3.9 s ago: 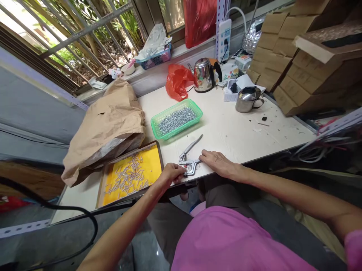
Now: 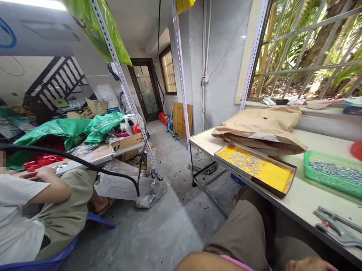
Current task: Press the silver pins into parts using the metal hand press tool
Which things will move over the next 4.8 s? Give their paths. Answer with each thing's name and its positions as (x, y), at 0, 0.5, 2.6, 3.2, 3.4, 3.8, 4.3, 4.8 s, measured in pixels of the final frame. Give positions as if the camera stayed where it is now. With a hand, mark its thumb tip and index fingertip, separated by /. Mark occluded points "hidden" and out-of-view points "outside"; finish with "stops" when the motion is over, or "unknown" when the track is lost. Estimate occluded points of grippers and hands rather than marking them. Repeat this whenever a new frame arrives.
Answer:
metal hand press pliers: (338, 230) (338, 220) (339, 206) (338, 204) (340, 204) (335, 202) (333, 210) (335, 208)

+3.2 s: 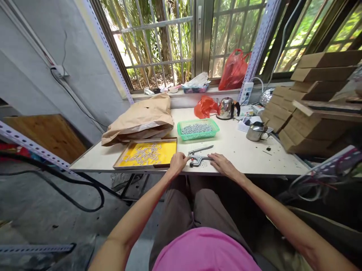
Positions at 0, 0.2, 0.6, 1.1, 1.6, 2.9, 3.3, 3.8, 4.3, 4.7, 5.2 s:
small silver pin: hidden hidden hidden hidden hidden (181, 149) (196, 160) (196, 161) stops
left hand: (190, 158)/(187, 162) (196, 161)/(190, 163) (191, 161)/(188, 164) (187, 144)/(187, 147) (170, 136)/(170, 138) (181, 150)/(180, 152) (199, 158)/(195, 163) (199, 161)/(194, 166) (199, 164)/(195, 168) stops
right hand: (213, 163)/(208, 156) (213, 163)/(208, 156) (212, 161)/(206, 158) (212, 161)/(209, 160) (211, 162)/(209, 160) (212, 158)/(209, 157) (212, 158)/(209, 158) (214, 157)/(211, 158) (216, 159)/(214, 162) (211, 151)/(210, 150) (212, 163)/(208, 150)

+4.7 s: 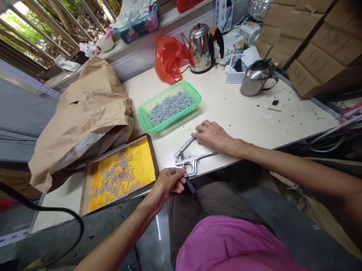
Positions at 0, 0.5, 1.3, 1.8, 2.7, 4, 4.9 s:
metal hand press pliers: (188, 159) (189, 159) (190, 159) (191, 159) (195, 153) (183, 167) (189, 161)
left hand: (189, 169)/(185, 175) (189, 170)/(185, 176) (190, 170)/(185, 175) (189, 169)/(186, 175) (197, 155)/(195, 154) (189, 191)/(192, 184) (182, 178)/(185, 175)
right hand: (197, 142)/(196, 139) (203, 161)/(193, 140) (199, 135)/(200, 138) (206, 162)/(201, 143) (202, 153)/(203, 151) (180, 165)/(181, 164) (204, 160)/(206, 160)

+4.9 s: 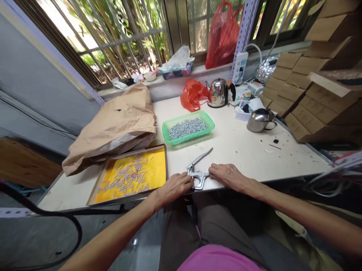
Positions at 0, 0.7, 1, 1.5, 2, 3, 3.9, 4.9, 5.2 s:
metal hand press pliers: (199, 174) (198, 173) (199, 172) (189, 176) (192, 174) (192, 175) (193, 174) (204, 168) (202, 167)
left hand: (190, 188)/(192, 186) (180, 172)/(183, 175) (164, 138)/(166, 135) (151, 161)/(151, 165) (187, 178)/(185, 179) (192, 184)/(185, 188) (189, 183)/(184, 188) (205, 173)/(202, 166) (204, 169)/(202, 167)
right hand: (212, 176)/(213, 176) (211, 175)/(213, 177) (211, 175)/(213, 178) (203, 177)/(205, 179) (204, 176)/(206, 176) (206, 179)/(196, 155) (207, 180)/(202, 160) (210, 172)/(209, 167) (208, 168)/(208, 164)

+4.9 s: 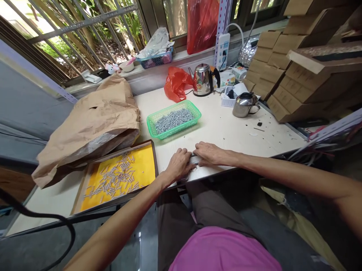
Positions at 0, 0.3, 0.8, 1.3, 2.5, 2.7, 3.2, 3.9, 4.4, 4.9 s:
metal hand press pliers: (193, 160) (191, 159) (180, 164) (174, 166) (180, 164) (181, 165) (184, 165) (185, 164) (185, 165) (190, 160)
left hand: (194, 165)/(192, 158) (194, 161)/(192, 159) (204, 170)/(206, 168) (215, 182)/(209, 169) (137, 161)/(140, 161) (144, 159)/(147, 159) (179, 170)/(175, 173) (186, 172)/(180, 178) (187, 174)/(179, 179) (192, 169)/(188, 157)
right hand: (199, 163)/(198, 158) (197, 159)/(197, 155) (194, 146)/(193, 146) (165, 179)/(165, 182) (191, 168)/(187, 164) (190, 168)/(188, 165) (193, 165)/(192, 164) (194, 165)/(195, 165) (197, 168)/(190, 147) (198, 165)/(195, 155)

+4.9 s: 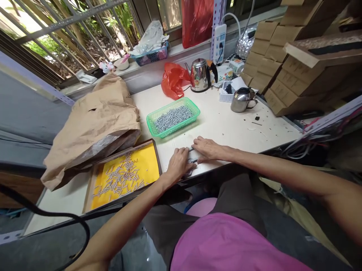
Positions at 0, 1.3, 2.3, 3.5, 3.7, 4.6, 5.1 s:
metal hand press pliers: (191, 157) (184, 161) (181, 162) (188, 157) (187, 159) (187, 161) (192, 159)
left hand: (193, 165)/(189, 154) (210, 172)/(209, 163) (139, 152)/(142, 153) (188, 166)/(182, 171) (190, 168)/(183, 173) (189, 169)/(181, 178) (198, 162)/(193, 148)
right hand: (199, 161)/(195, 151) (185, 156)/(186, 157) (184, 146)/(184, 147) (203, 157)/(203, 160) (203, 157)/(203, 161) (201, 161)/(196, 148) (204, 160)/(199, 148)

